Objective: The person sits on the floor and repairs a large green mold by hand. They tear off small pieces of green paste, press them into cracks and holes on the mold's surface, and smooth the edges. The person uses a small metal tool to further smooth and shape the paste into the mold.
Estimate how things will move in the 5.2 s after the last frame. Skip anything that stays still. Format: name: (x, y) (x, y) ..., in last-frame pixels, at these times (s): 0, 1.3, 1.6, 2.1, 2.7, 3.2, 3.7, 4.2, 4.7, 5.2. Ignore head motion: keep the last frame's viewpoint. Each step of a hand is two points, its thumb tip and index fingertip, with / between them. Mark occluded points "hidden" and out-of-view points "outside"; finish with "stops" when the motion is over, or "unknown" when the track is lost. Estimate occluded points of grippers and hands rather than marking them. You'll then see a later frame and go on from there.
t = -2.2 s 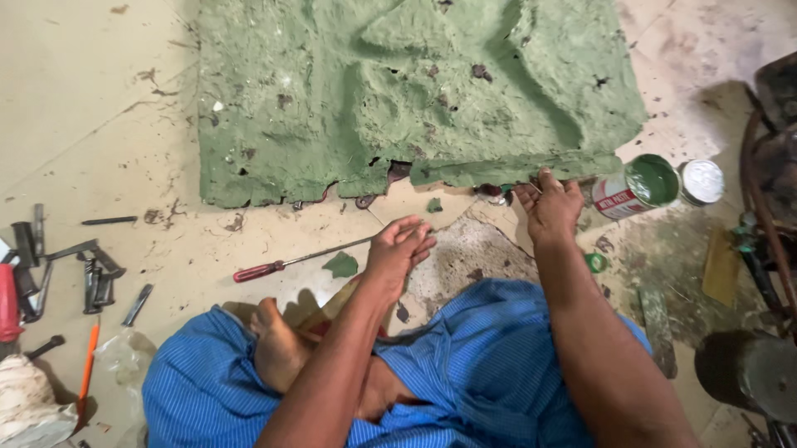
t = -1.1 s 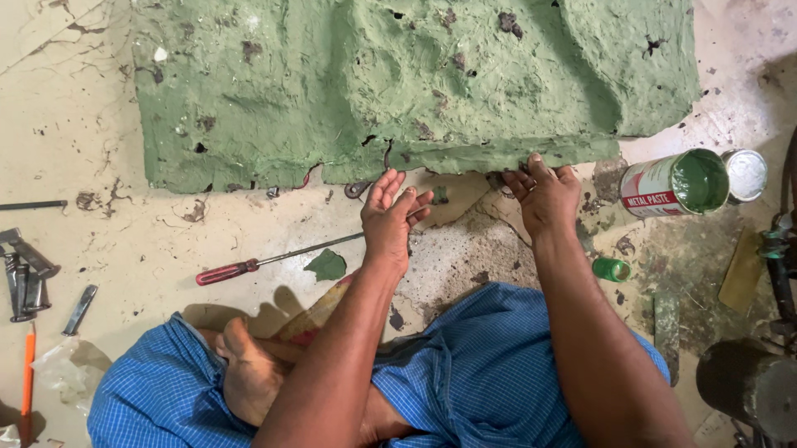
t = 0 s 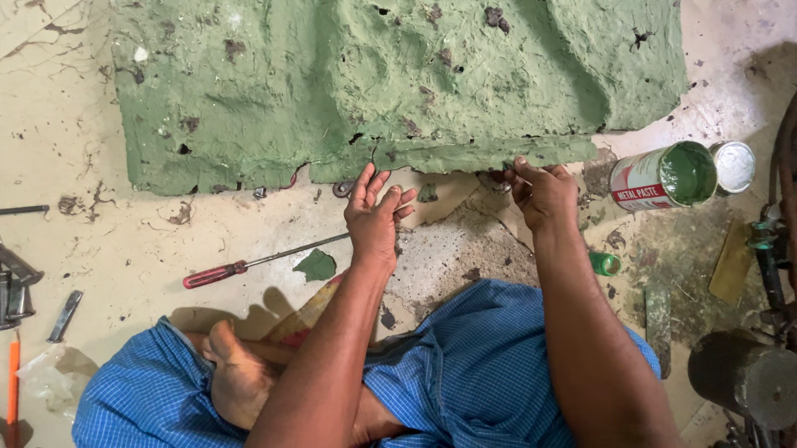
long green mold strip: (486, 153) (454, 103) (425, 114) (418, 114) (471, 177) (487, 156) (471, 155) (469, 154) stops
small bottle with green cap: (498, 179) (509, 167) (540, 213) (551, 295) hidden hidden hidden hidden hidden hidden
small green paste chip: (427, 193) (427, 193) (427, 193) (430, 197) (424, 250) stops
left hand: (396, 190)/(371, 166) (327, 138)/(322, 112) (321, 142)/(314, 123) (310, 149)/(301, 128) (388, 180)/(380, 168) (408, 198)/(396, 178) (399, 188)/(379, 171) (396, 184)/(376, 170) (393, 184)/(384, 172) (393, 182)/(391, 172)
right hand: (520, 159)/(531, 162) (499, 175)/(550, 133) (521, 225)/(551, 188) (430, 219)/(427, 178) (506, 177)/(520, 168) (511, 161)/(538, 158) (497, 158)/(516, 152) (494, 158)/(511, 154) (491, 159)/(504, 159) (500, 165)/(513, 169)

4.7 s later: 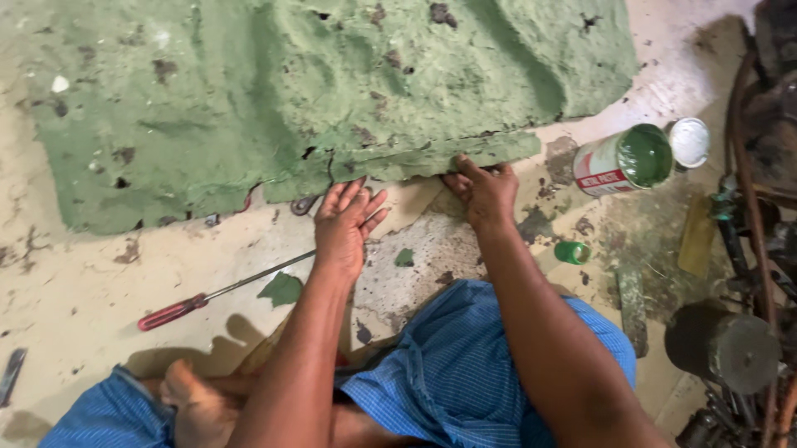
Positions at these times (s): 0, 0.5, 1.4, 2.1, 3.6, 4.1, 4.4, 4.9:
left hand: (362, 194)/(352, 180) (362, 191)/(360, 181) (360, 191)/(355, 180) (362, 195)/(340, 180) (360, 192)/(334, 181) (359, 192)/(336, 179) (360, 192)/(333, 181) (362, 194)/(349, 179)

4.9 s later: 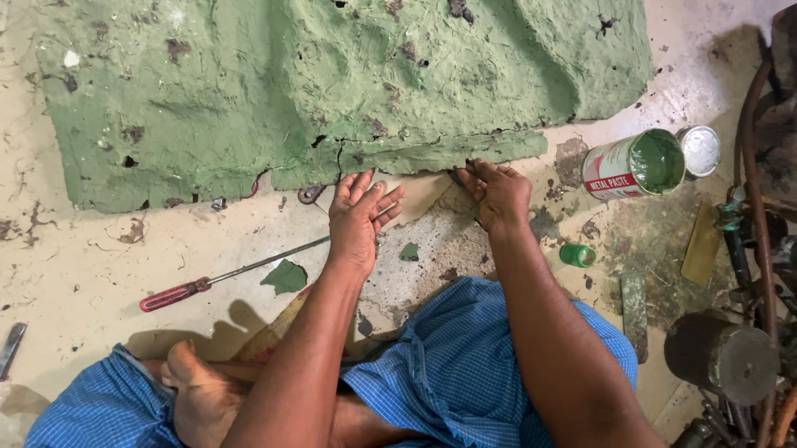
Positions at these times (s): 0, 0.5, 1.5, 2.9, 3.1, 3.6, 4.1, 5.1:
right hand: (482, 161)/(480, 162) (480, 161)/(481, 162) (478, 160)/(476, 162) (477, 158)/(472, 162) (476, 158)/(473, 161) (476, 158)/(473, 161) (490, 156)/(478, 163) (486, 201)/(478, 198)

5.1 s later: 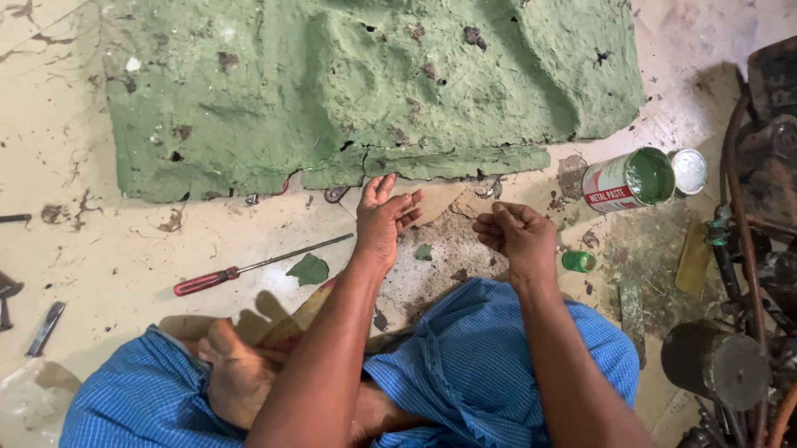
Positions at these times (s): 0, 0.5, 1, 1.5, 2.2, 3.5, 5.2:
small bottle with green cap: hidden (534, 277) (534, 277) (534, 277) (534, 277) (534, 277) (655, 379)
flat green paste flake: (308, 269) (308, 269) (308, 269) (308, 269) (373, 251) (618, 247) (656, 388)
left hand: (406, 195)/(383, 173) (405, 200)/(379, 175) (401, 211)/(384, 186) (136, 356)/(110, 326) (152, 300)/(135, 275) (227, 276)/(217, 250) (306, 283)/(296, 260)
right hand: (502, 207)/(493, 204) (430, 253)/(434, 231) (446, 247)/(444, 237) (351, 276)/(331, 263) (383, 254)/(389, 247) (626, 263)/(626, 249) (653, 376)/(683, 376)

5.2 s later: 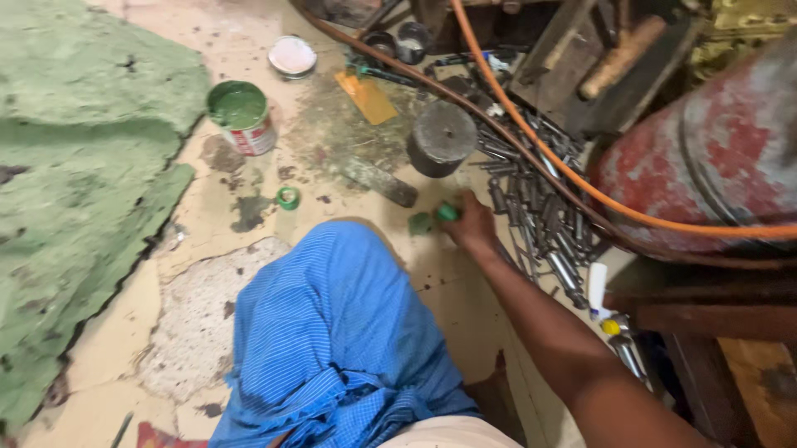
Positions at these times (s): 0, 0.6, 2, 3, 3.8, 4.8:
small bottle with green cap: (446, 214) (469, 240) stops
left hand: (164, 429)/(139, 423) outside outside outside outside outside
right hand: (435, 217)/(454, 194) (496, 205)/(524, 215) (81, 341)/(110, 327) (68, 330)/(96, 313) (65, 335)/(77, 309) (104, 285)/(114, 280)

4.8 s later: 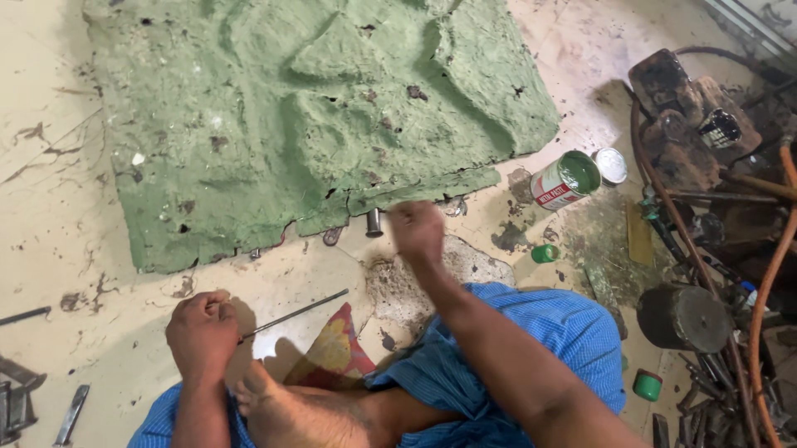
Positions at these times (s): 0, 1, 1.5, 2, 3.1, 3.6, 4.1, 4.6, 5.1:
left hand: (224, 303)/(220, 295) (219, 313)/(211, 308) (229, 284)/(224, 275) (352, 234)/(344, 194) (350, 225)/(347, 198) stops
right hand: (393, 212)/(396, 212) (442, 194)/(446, 192) (413, 211)/(417, 217) (364, 233)/(377, 241) (360, 241)/(369, 252) (427, 200)/(434, 194) (425, 200)/(428, 196) stops

